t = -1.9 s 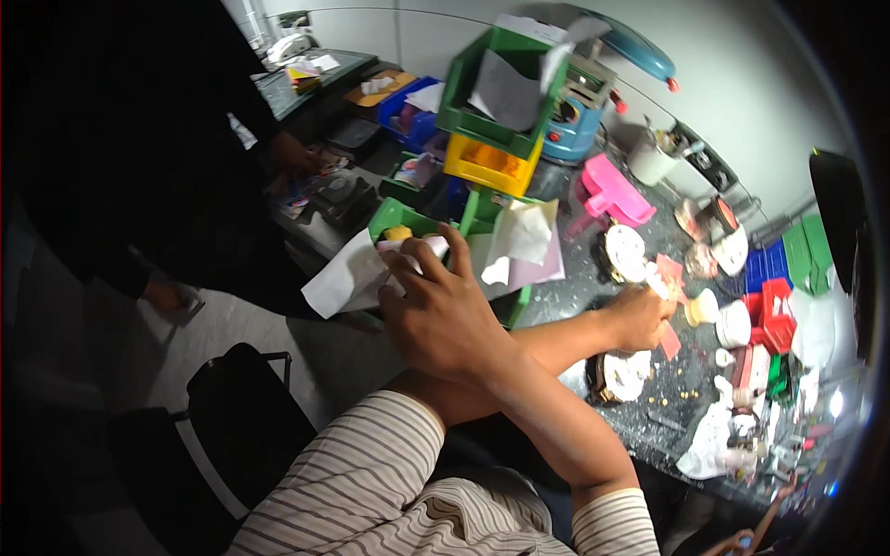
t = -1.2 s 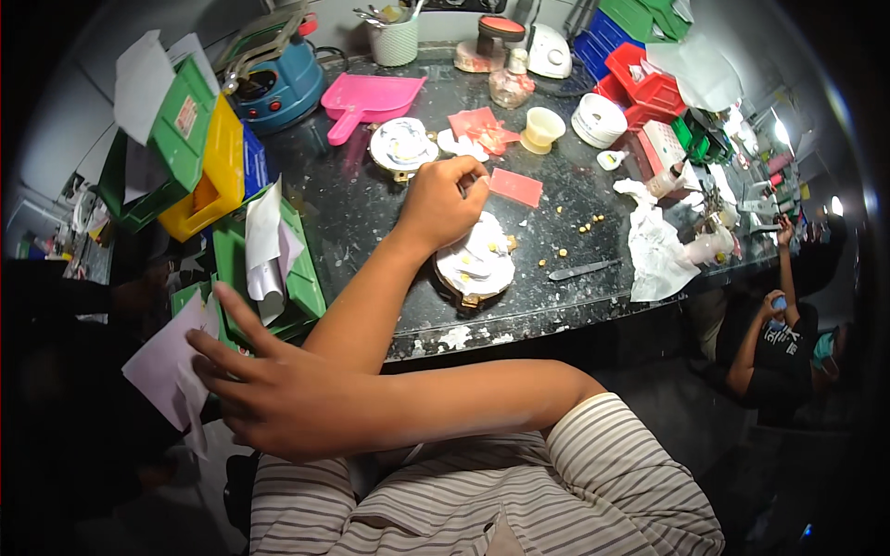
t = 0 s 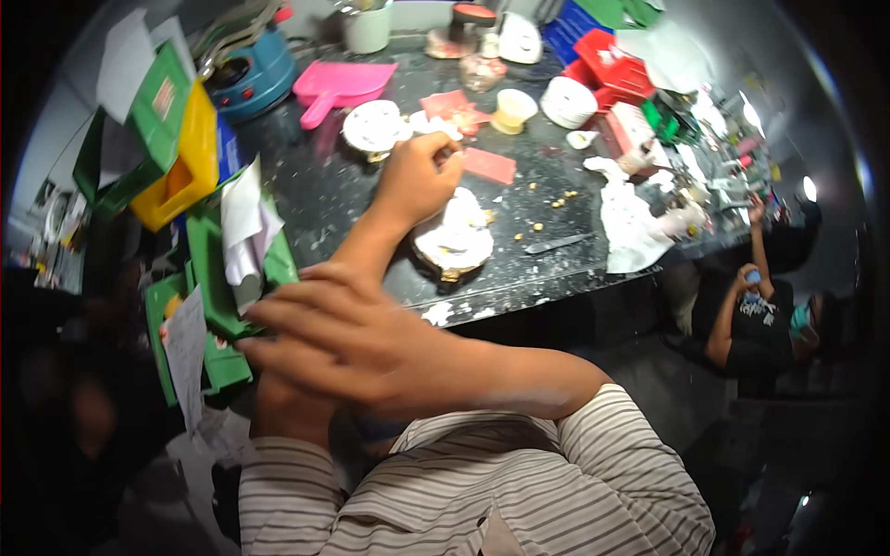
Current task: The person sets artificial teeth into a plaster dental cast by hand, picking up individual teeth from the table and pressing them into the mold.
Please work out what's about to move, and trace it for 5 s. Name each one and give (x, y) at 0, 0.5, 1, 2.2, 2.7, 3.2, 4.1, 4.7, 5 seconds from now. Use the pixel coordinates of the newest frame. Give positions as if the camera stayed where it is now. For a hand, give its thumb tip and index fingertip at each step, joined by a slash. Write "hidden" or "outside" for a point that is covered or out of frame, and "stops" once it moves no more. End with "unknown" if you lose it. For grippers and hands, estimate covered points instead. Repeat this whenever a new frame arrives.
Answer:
small artificial tooth: (574, 193) (574, 193) (577, 201) (573, 212) (565, 213) (566, 217) (584, 201) (592, 208) (594, 216)
left hand: (454, 157)/(453, 155) (456, 160)/(453, 161) (456, 161)/(452, 163) (456, 160)/(452, 162) (457, 158)/(453, 161) (458, 160)/(454, 162) (457, 156)/(456, 160) (396, 131)/(428, 150) (384, 131)/(425, 149)
right hand: (315, 380)/(259, 338) (585, 204)/(590, 192) (584, 204)/(576, 192) (584, 213)/(561, 193) (575, 215)/(554, 195) (573, 223)/(557, 201) (589, 207)/(581, 192) (595, 214)/(591, 199) (597, 221)/(598, 207)

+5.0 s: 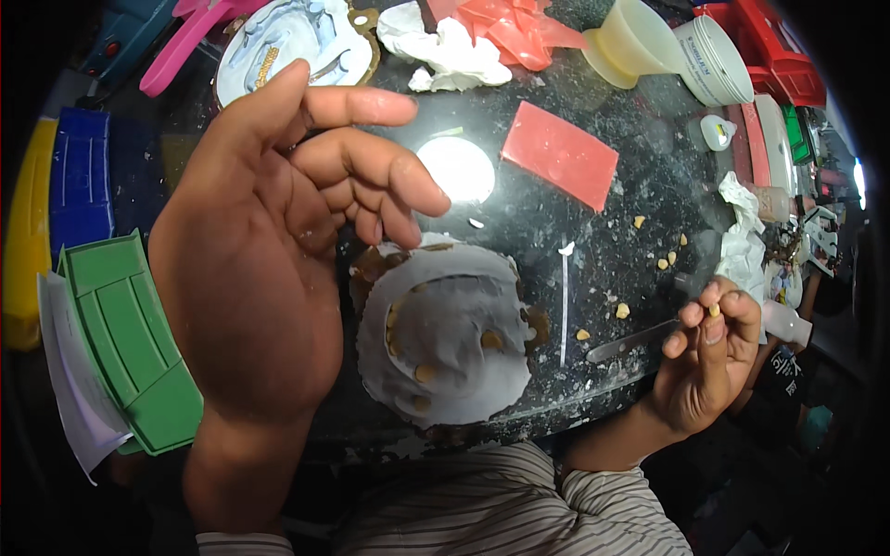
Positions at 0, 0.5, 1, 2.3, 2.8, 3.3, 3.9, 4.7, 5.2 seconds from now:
small artificial tooth: (715, 310) (708, 316) (692, 276) (622, 261) (587, 258) (589, 258) (589, 258) (583, 261) (578, 259)
left hand: (258, 76)/(397, 99) (262, 79)/(400, 109) (288, 80)/(397, 103) (476, 54)/(517, 101) (414, 63)/(462, 132) (426, 62)/(468, 136) (430, 55)/(481, 114) (425, 54)/(473, 117) (440, 54)/(481, 108)
right hand: (716, 324)/(725, 293) (706, 328)/(721, 304) (701, 289)/(717, 248) (636, 276)/(652, 231) (600, 269)/(617, 225) (605, 269)/(620, 227) (603, 270)/(620, 225) (597, 272)/(613, 230) (595, 272)/(612, 233)

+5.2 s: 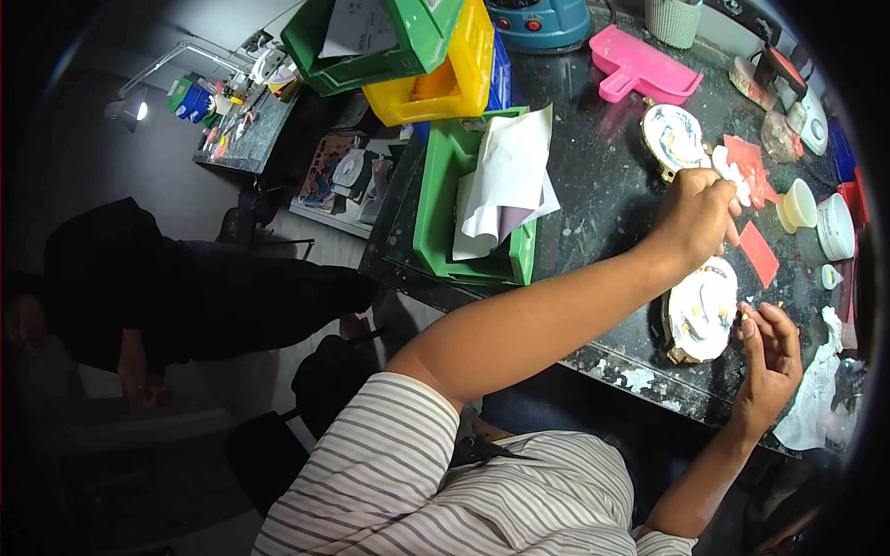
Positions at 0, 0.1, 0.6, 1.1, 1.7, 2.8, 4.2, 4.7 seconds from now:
left hand: (727, 182)/(731, 214) (721, 177)/(724, 207) (717, 176)/(718, 200) (716, 175)/(718, 195) (719, 177)/(721, 198) (735, 188)/(734, 205) (727, 180)/(725, 201) (727, 182)/(726, 203)
right hand: (750, 324)/(763, 306) (747, 319)/(758, 300) (739, 311)/(748, 291) (739, 303)/(747, 288) (735, 304)/(744, 288) (744, 319)/(752, 301) (739, 329)/(752, 314) (736, 328)/(748, 313)

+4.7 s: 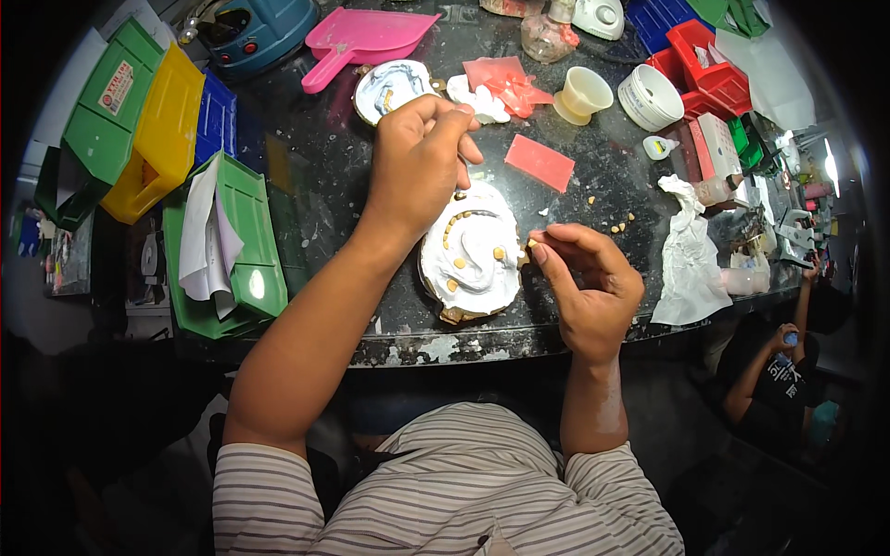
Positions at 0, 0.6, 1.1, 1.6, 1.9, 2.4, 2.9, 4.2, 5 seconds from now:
small artificial tooth: (533, 242) (541, 241) (580, 243) (593, 243) (591, 243) (593, 245) (548, 232) (474, 213) (470, 217)
right hand: (541, 249)/(550, 228) (548, 246)/(560, 225) (589, 246)/(585, 218) (604, 246)/(598, 218) (601, 248)/(597, 218) (604, 249)/(595, 218) (562, 235)/(577, 204) (494, 215)/(482, 169) (492, 202)/(485, 172)

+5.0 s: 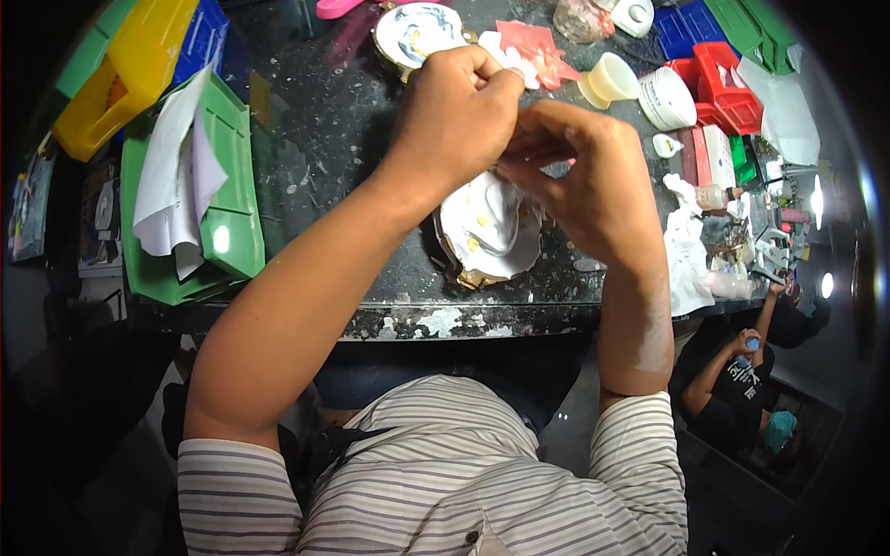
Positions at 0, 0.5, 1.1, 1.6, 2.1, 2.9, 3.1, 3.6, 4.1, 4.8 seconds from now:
left hand: (514, 77)/(506, 98) (499, 69)/(498, 95) (502, 159)/(514, 148) (460, 175)/(479, 153) (465, 152)/(487, 137) (426, 131)/(427, 104) (440, 138)/(436, 104) (439, 124)/(438, 95) (452, 116)/(451, 93) (439, 101)/(441, 86)
right hand: (513, 167)/(512, 134) (518, 162)/(512, 144) (562, 117)/(560, 107) (567, 112)/(566, 102) (568, 121)/(569, 110) (528, 212)/(526, 187) (522, 208)/(518, 184) (515, 205)/(509, 184) (519, 195)/(517, 176) (514, 188)/(514, 171)

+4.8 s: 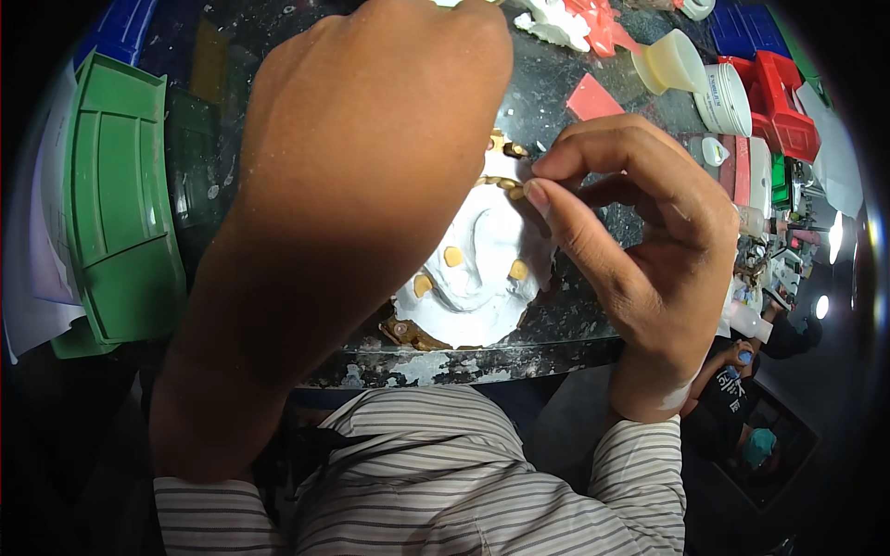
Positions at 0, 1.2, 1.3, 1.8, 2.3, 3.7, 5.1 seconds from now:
white plaster cast in brass flask: (473, 257) (473, 257) (473, 257) (473, 257) (447, 242) (453, 251) (453, 251)
small artificial tooth: hidden (640, 186) (640, 186) (640, 186) (647, 191) (669, 214) (667, 227)
small artificial tooth: hidden (668, 217) (669, 219) (625, 241) stops
left hand: (451, 51)/(455, 30) (462, 38)/(432, 41) (467, 41)/(432, 45) (484, 52)/(446, 56) (500, 59)/(462, 77) outside/(516, 42) (518, 15)/(508, 63)
right hand: (549, 196)/(555, 173) (671, 232)/(682, 211) (668, 231)/(675, 212) (645, 222)/(654, 205) (647, 197)/(654, 191) (674, 224)/(671, 195) (669, 232)/(663, 208)

